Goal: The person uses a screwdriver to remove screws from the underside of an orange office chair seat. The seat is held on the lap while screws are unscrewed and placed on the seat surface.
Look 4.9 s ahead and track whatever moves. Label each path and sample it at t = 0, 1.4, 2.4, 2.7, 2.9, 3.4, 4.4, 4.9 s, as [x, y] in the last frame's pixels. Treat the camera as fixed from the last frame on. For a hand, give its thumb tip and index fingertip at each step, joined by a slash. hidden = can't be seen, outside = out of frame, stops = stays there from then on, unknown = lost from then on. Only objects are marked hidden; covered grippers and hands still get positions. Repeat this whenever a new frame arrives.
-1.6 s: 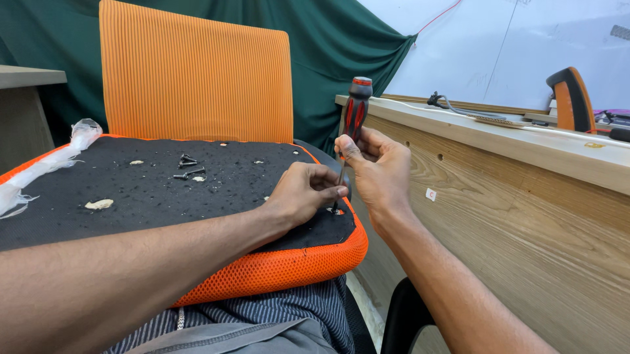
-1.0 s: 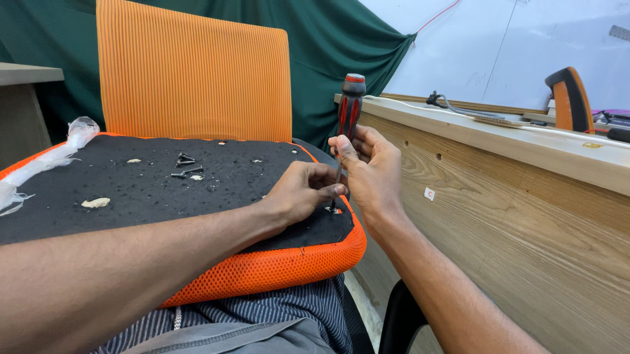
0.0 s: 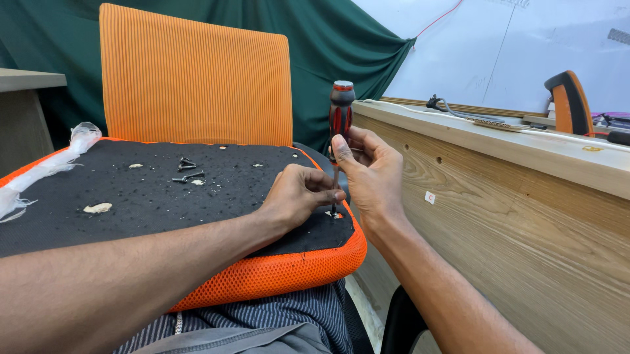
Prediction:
red and black screwdriver: [339, 130] [354, 129] [349, 126] [339, 127] [352, 128] [362, 130] [355, 128] [355, 128]
right hand: [335, 140]/[335, 131] [345, 142]/[342, 136] [345, 139]/[339, 135] [336, 146]/[340, 134] [338, 144]/[342, 135] [341, 142]/[345, 139] [341, 144]/[347, 134] [337, 143]/[340, 139]

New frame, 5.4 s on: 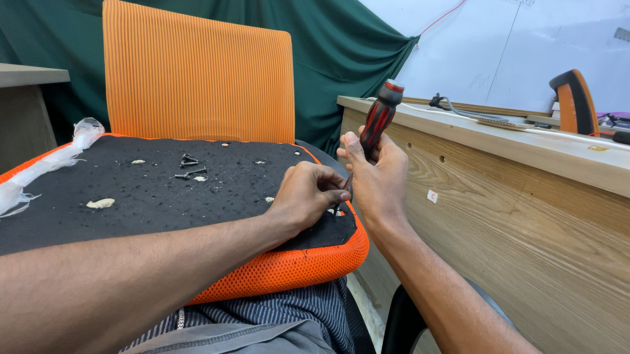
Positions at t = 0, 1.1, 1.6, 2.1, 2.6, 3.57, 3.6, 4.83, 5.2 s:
red and black screwdriver: [372, 131] [367, 126] [364, 124] [368, 123] [364, 124] stops
left hand: [346, 196]/[345, 188] [348, 188]/[347, 186] [348, 184]/[348, 185] [339, 202]/[346, 185] [336, 212]/[350, 196] [335, 215]/[341, 203] [335, 215]/[340, 203] [337, 215]/[339, 203] [332, 213]/[340, 203]

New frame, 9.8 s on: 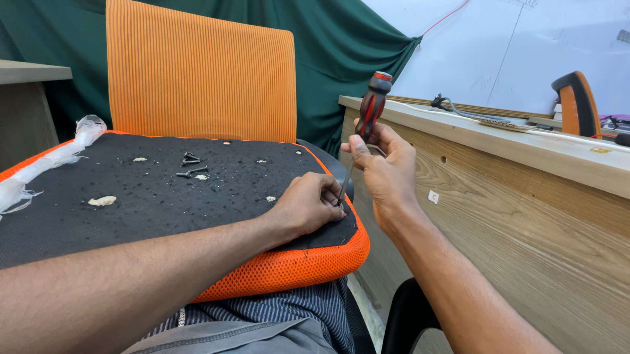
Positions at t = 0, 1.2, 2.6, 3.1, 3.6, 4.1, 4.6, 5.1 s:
red and black screwdriver: [366, 122] [359, 122] [356, 121] [359, 122] [359, 122] [364, 123] [355, 121] [352, 119]
right hand: [353, 137]/[352, 127] [350, 136]/[349, 125] [351, 136]/[348, 126] [351, 136]/[349, 125] [353, 136]/[351, 128] [365, 132]/[356, 124] [351, 132]/[351, 124] [340, 138]/[345, 125]

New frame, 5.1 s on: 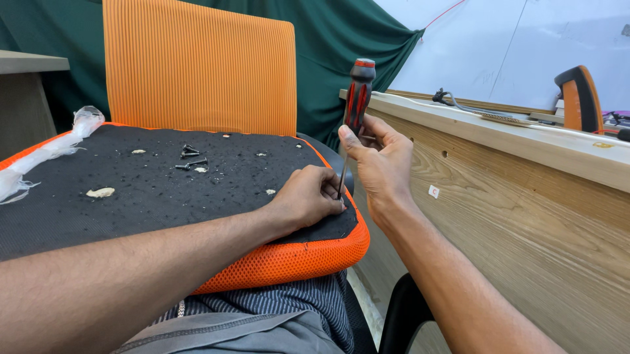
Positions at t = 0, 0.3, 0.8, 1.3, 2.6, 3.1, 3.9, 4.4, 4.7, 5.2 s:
red and black screwdriver: [353, 112] [363, 114] [354, 112] [357, 113] [369, 114] [371, 116] [375, 117] [372, 116] [371, 116] [376, 117]
right hand: [341, 131]/[346, 118] [349, 126]/[353, 120] [344, 128]/[349, 120] [351, 123]/[351, 122] [359, 128]/[358, 122] [354, 130]/[359, 125] [357, 130]/[360, 120] [362, 128]/[361, 126] [365, 128]/[361, 124] [369, 131]/[369, 123]

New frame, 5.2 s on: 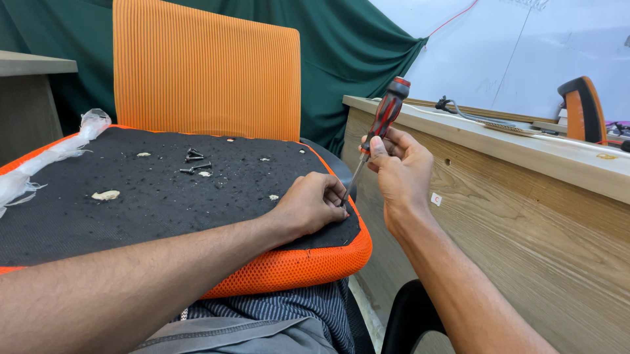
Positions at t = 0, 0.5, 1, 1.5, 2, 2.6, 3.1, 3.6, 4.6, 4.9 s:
right hand: [372, 138]/[373, 130] [379, 138]/[378, 133] [371, 138]/[367, 131] [365, 138]/[365, 131] stops

